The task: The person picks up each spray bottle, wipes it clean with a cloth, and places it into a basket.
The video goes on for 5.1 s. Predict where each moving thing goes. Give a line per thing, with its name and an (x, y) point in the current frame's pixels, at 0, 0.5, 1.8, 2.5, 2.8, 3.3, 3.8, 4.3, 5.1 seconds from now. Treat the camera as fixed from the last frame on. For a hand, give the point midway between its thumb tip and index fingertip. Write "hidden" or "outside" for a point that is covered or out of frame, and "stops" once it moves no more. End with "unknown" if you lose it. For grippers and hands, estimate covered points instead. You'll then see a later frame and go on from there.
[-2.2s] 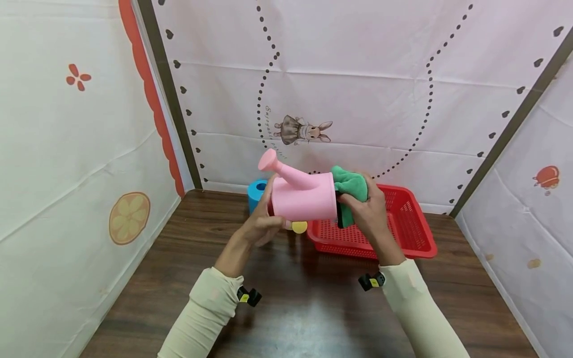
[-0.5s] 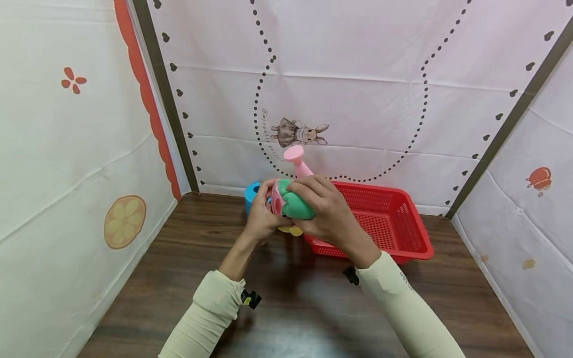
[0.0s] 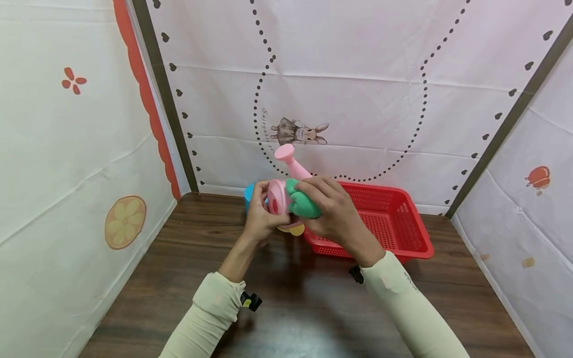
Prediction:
pink watering can: (281, 197) (292, 196) (288, 203) (288, 201) (302, 173) (301, 174) (291, 196) (296, 198) (300, 178)
green cloth: (302, 201) (324, 193) (310, 201) (311, 203) (298, 201) (293, 202) (317, 195) (323, 195) (295, 205)
right hand: (285, 204) (305, 195) (292, 203) (292, 205) (279, 206) (275, 208) (299, 197) (304, 196) (277, 211)

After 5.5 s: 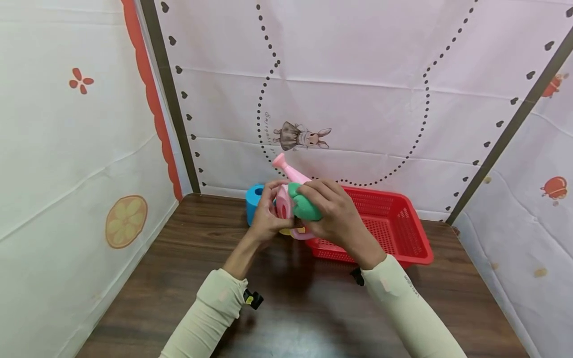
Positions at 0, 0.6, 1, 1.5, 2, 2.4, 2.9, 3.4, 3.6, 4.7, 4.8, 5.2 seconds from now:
pink watering can: (286, 201) (295, 203) (289, 203) (297, 183) (290, 201) (294, 199) (289, 203) (287, 201) (294, 199) (297, 198) (296, 197) (294, 193)
green cloth: (304, 204) (321, 198) (308, 203) (294, 208) (310, 203) (320, 199) (306, 205) (308, 203) (320, 201) (344, 193) (343, 193) (340, 202)
left hand: (282, 200) (278, 205) (282, 203) (283, 206) (278, 203) (276, 202) (282, 202) (278, 201) (275, 200) (270, 198) (272, 196) (263, 184)
right hand: (286, 207) (303, 200) (289, 206) (278, 209) (291, 206) (302, 202) (288, 208) (291, 207) (302, 203) (323, 189) (324, 189) (321, 196)

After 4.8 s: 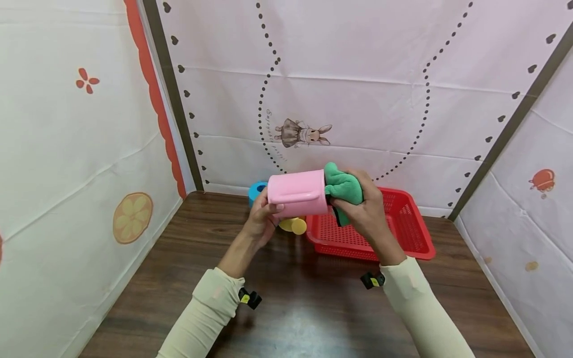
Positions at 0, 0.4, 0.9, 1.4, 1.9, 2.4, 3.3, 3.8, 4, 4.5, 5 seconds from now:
pink watering can: (297, 193) (295, 189) (296, 192) (298, 199) (297, 198) (295, 196) (297, 203) (294, 202) (290, 202) (291, 203) (302, 202)
green cloth: (343, 188) (340, 197) (340, 198) (343, 191) (341, 199) (337, 204) (339, 193) (337, 200) (333, 204) (333, 198) (345, 189)
left hand: (273, 192) (265, 180) (268, 182) (270, 189) (268, 185) (268, 180) (272, 185) (268, 188) (266, 186) (264, 182) (271, 193)
right hand: (324, 184) (321, 192) (319, 193) (322, 189) (321, 195) (317, 202) (320, 190) (318, 197) (314, 203) (312, 198) (324, 187)

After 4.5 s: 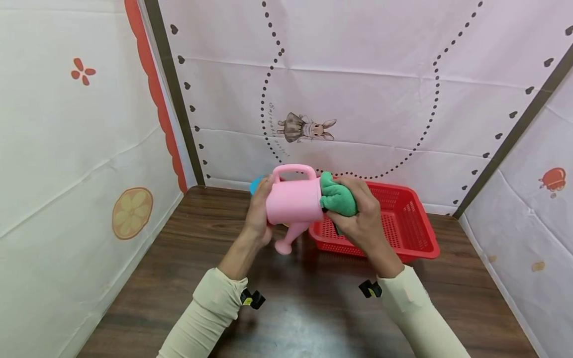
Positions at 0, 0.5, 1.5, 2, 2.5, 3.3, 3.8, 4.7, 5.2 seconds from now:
pink watering can: (295, 201) (305, 200) (295, 189) (297, 197) (301, 196) (302, 197) (308, 202) (303, 201) (301, 209)
green cloth: (338, 197) (351, 187) (338, 202) (344, 195) (348, 195) (349, 197) (353, 195) (349, 196) (333, 200)
left hand: (267, 179) (274, 190) (267, 187) (271, 192) (268, 180) (268, 179) (276, 194) (278, 204) (283, 211)
right hand: (316, 196) (329, 184) (318, 199) (321, 191) (326, 192) (328, 193) (332, 192) (329, 194) (314, 201)

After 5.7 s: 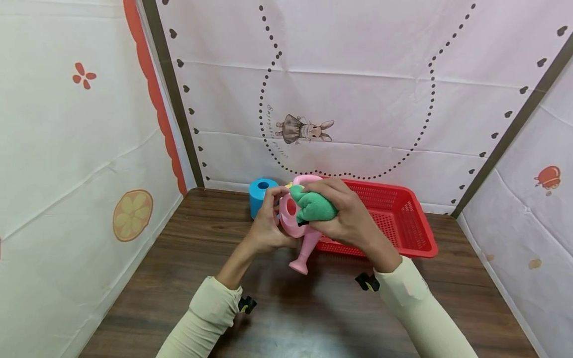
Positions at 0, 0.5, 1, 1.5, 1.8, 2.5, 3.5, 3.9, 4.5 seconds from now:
pink watering can: (293, 216) (303, 216) (305, 216) (296, 216) (296, 216) (305, 208) (294, 211) (300, 209) (299, 207)
green cloth: (312, 206) (336, 198) (334, 201) (317, 207) (318, 208) (340, 198) (313, 208) (331, 202) (327, 208)
right hand: (292, 206) (315, 199) (314, 202) (297, 206) (298, 209) (321, 198) (293, 208) (312, 203) (307, 209)

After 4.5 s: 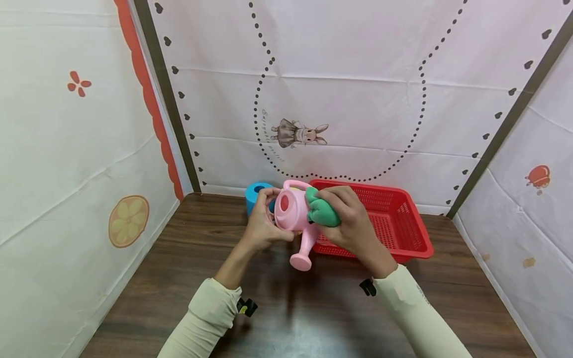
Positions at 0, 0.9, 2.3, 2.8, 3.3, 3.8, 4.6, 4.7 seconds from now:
pink watering can: (295, 210) (287, 206) (294, 196) (299, 205) (296, 204) (285, 201) (289, 205) (285, 206)
green cloth: (321, 210) (308, 214) (340, 212) (346, 196) (342, 206) (332, 220) (308, 216) (305, 211)
left hand: (278, 210) (276, 207) (263, 198) (271, 203) (267, 199) (256, 196) (287, 205) (290, 207)
right hand: (302, 211) (291, 219) (321, 208) (327, 193) (321, 203) (313, 217) (288, 217) (285, 213)

